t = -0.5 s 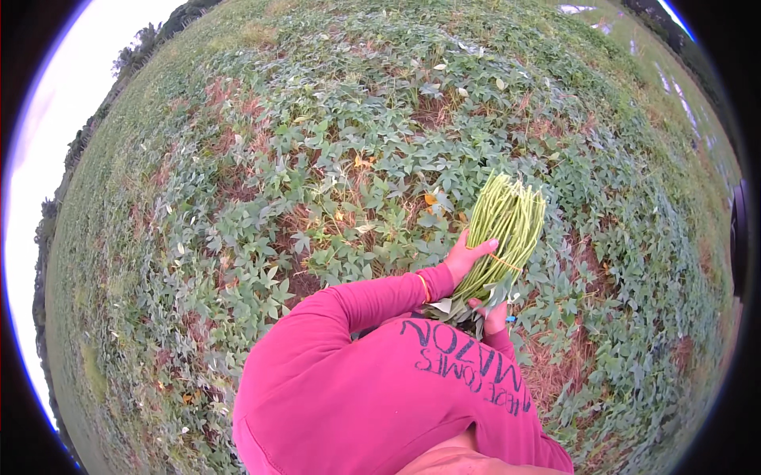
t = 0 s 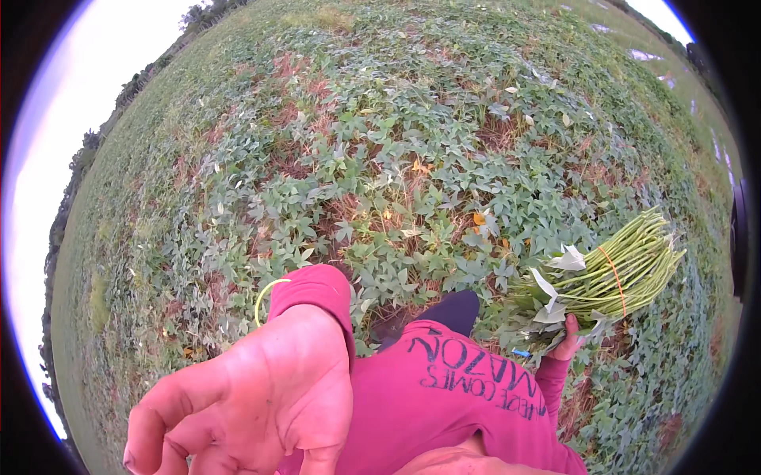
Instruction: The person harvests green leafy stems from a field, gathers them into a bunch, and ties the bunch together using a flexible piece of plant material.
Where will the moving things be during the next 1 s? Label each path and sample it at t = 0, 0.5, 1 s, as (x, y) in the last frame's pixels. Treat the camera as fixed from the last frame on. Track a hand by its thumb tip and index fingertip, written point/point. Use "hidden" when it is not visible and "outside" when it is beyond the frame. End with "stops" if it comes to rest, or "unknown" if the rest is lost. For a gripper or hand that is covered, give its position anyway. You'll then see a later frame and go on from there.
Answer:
bundle of green leafy stems: (592, 283) (561, 254) (472, 184)
left hand: outside outside (373, 145)/(357, 135)
right hand: (566, 315)/(571, 301) (550, 283)/(551, 273) (456, 202)/(473, 199)

